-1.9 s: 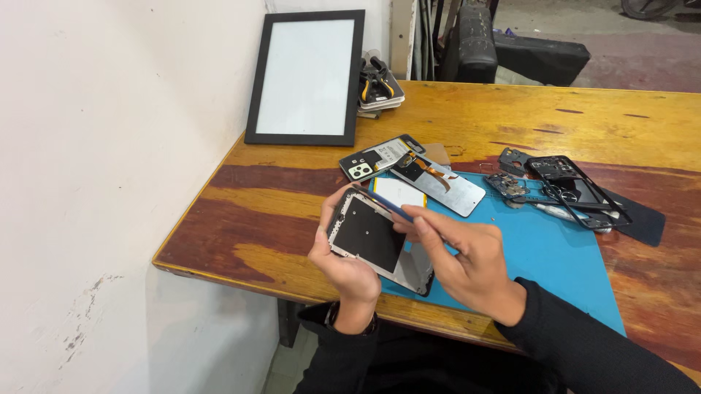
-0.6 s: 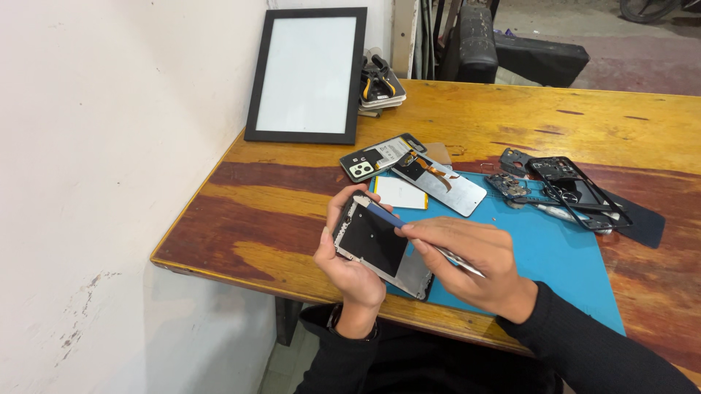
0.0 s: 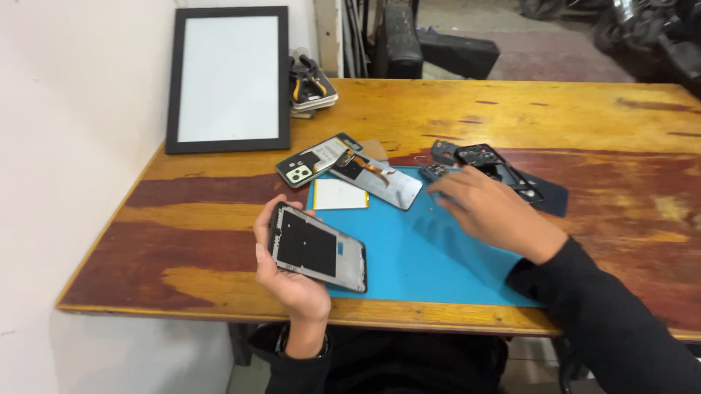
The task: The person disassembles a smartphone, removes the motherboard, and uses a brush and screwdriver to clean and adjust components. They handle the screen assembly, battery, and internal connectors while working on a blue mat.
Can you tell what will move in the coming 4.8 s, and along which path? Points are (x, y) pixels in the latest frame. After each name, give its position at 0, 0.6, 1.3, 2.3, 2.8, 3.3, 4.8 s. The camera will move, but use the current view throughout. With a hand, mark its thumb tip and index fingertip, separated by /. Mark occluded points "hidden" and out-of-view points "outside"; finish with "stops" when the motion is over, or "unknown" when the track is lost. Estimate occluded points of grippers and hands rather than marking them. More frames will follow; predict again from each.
phone midframe with black and silver plate: (318, 247) (321, 256) (325, 264) (323, 269) (326, 270) (325, 268) (328, 283)
blue and silver craft knife: (436, 188) (445, 211) stops
silver precision screwdriver: (482, 199) (478, 194) hidden hidden (371, 191) (451, 210) (327, 268)
black toothbrush-style brush: hidden hidden (385, 231) (497, 202) stops
left hand: (257, 248)/(282, 199) (270, 258)/(291, 210) (270, 263)/(289, 218) (263, 267)/(287, 224) (266, 256)/(294, 219) (261, 250)/(295, 217) (260, 249)/(304, 219)
right hand: (440, 206)/(431, 191) (479, 201)/(494, 189) (380, 240)/(360, 218) (337, 247)/(311, 225) (386, 209)/(364, 191) (463, 220)/(447, 210) (335, 261)/(311, 235)

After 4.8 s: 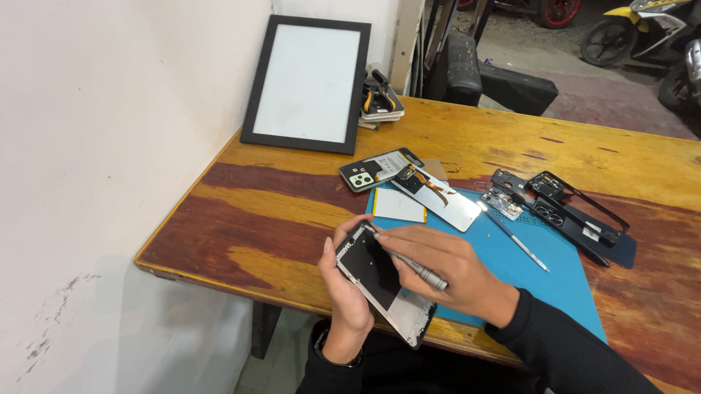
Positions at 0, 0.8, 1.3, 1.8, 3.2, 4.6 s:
phone midframe with black and silver plate: (383, 285) (389, 274) (393, 276) (395, 274) stops
silver precision screwdriver: (413, 266) (435, 269) (479, 301) (492, 315) (494, 319) (496, 309)
left hand: (323, 240)/(369, 219) (332, 246)/(364, 219) (338, 244)/(368, 221) (341, 240)/(369, 220) (343, 244)/(368, 221) (345, 255)/(369, 222)
right hand: (399, 264)/(384, 234) (413, 265)/(403, 245) (455, 297)/(441, 275) (470, 308)/(456, 287) (476, 310)/(465, 293) (479, 304)/(466, 288)

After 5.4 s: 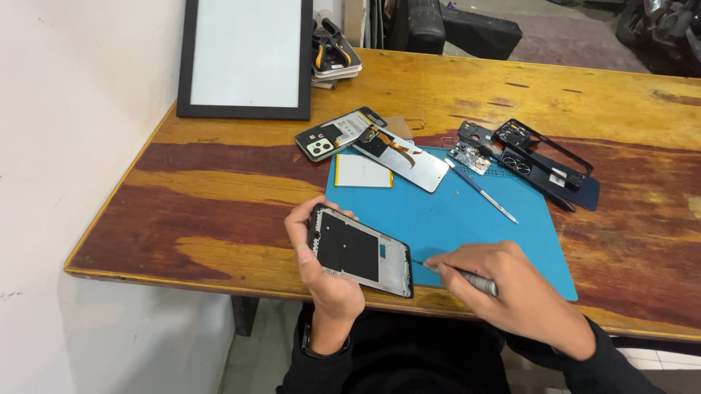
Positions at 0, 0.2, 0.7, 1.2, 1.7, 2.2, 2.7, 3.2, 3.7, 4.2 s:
phone midframe with black and silver plate: (360, 251) (360, 251) (358, 251) (357, 250) (347, 252) (342, 244) (366, 245) (391, 243) (402, 244) (402, 244)
silver precision screwdriver: (462, 277) (465, 296) (470, 283) (434, 272) (370, 277) (380, 280) (432, 225) (454, 232) (531, 196) (564, 206)
left hand: (301, 244)/(326, 204) (298, 242)/(323, 203) (294, 239)/(322, 202) (287, 237)/(322, 200) (273, 241)/(328, 206) (265, 252)/(304, 201) (285, 289)/(315, 197) (389, 270)/(351, 213) (386, 280)/(361, 188) (363, 107)/(359, 111)
right hand: (441, 272)/(429, 261) (446, 293)/(432, 283) (452, 282)/(433, 289) (417, 268)/(398, 274) (361, 267)/(341, 263) (363, 263)/(345, 248) (399, 282)/(423, 250) (425, 273)/(450, 252) (519, 209)/(524, 204) (494, 163)/(497, 158)

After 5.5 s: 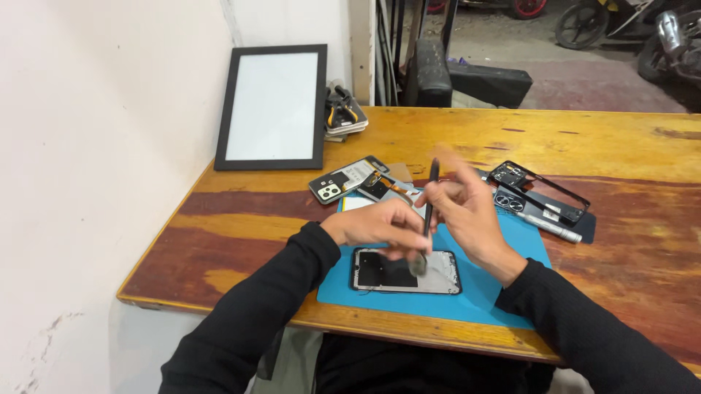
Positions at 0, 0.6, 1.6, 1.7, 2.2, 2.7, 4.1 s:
black toothbrush-style brush: (428, 213) (425, 223) (394, 234) (394, 236) (395, 234) (402, 230) (424, 229)
left hand: (424, 240)/(423, 253) (374, 227)/(382, 225) (368, 231)/(372, 227) (369, 229)/(373, 227) (370, 241)/(377, 230) (375, 245)/(377, 234) (393, 245)/(396, 237)
right hand: (435, 183)/(418, 174) (402, 235)/(392, 227) (395, 242)/(386, 236) (393, 242)/(385, 236) (393, 239)/(386, 232) (394, 238)/(386, 230) (412, 238)/(405, 231)

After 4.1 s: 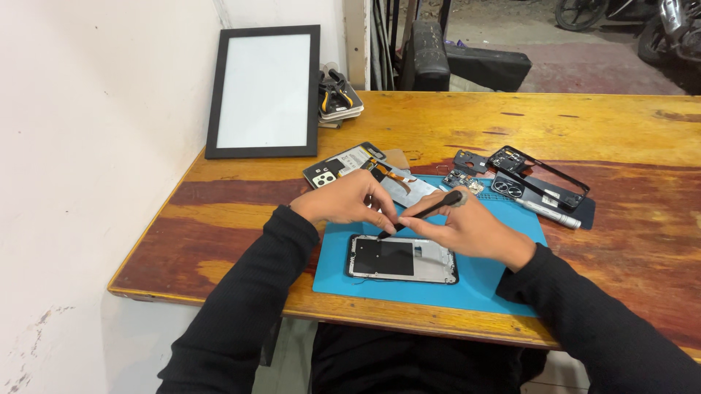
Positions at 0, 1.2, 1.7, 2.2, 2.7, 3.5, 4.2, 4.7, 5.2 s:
black toothbrush-style brush: (421, 214) (438, 210) (441, 208) (448, 207) (454, 206) (465, 203) (472, 204) (473, 204) (471, 211)
left hand: (390, 233)/(393, 226) (411, 232)/(414, 225) (416, 232)/(418, 221) (423, 232)/(423, 223) (433, 231)/(435, 223) (444, 230)/(449, 221) (453, 231)/(457, 223) (454, 244)/(457, 234) (454, 253)/(457, 246)
right hand: (409, 226)/(402, 219) (425, 222)/(421, 221) (428, 221)/(426, 218) (437, 219)/(433, 215) (444, 218)/(441, 213) (453, 216)/(451, 212) (459, 214)/(457, 213) (460, 222)/(458, 221) (458, 228)/(460, 233)

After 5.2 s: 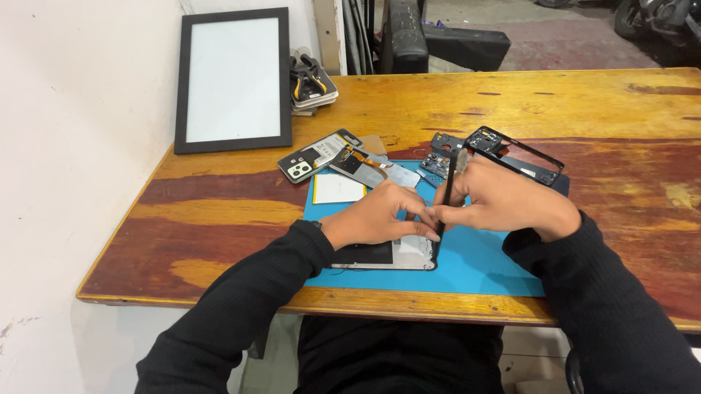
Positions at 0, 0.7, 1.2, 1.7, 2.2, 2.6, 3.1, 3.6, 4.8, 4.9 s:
phone midframe with black and silver plate: (381, 248) (394, 249) (409, 247) (393, 251) stops
black toothbrush-style brush: (447, 197) (471, 169) (482, 144) (471, 159) (401, 206) (395, 204) (396, 204) (399, 203) (415, 195) (416, 194)
left hand: (432, 241)/(435, 233) (382, 278)/(423, 241) (441, 261)/(397, 201) (381, 268)/(409, 192) (358, 237)/(364, 221) (356, 233)/(354, 222) (361, 231)/(358, 220) (367, 227)/(364, 220) (389, 225)/(388, 218) (391, 226)/(390, 217)
right hand: (434, 215)/(437, 220) (456, 179)/(455, 189) (463, 154)/(460, 160) (452, 169)/(446, 171) (380, 219)/(370, 216) (374, 219)/(366, 216) (377, 216)/(370, 214) (383, 213)/(376, 212) (403, 208)/(396, 203) (403, 207)/(396, 205)

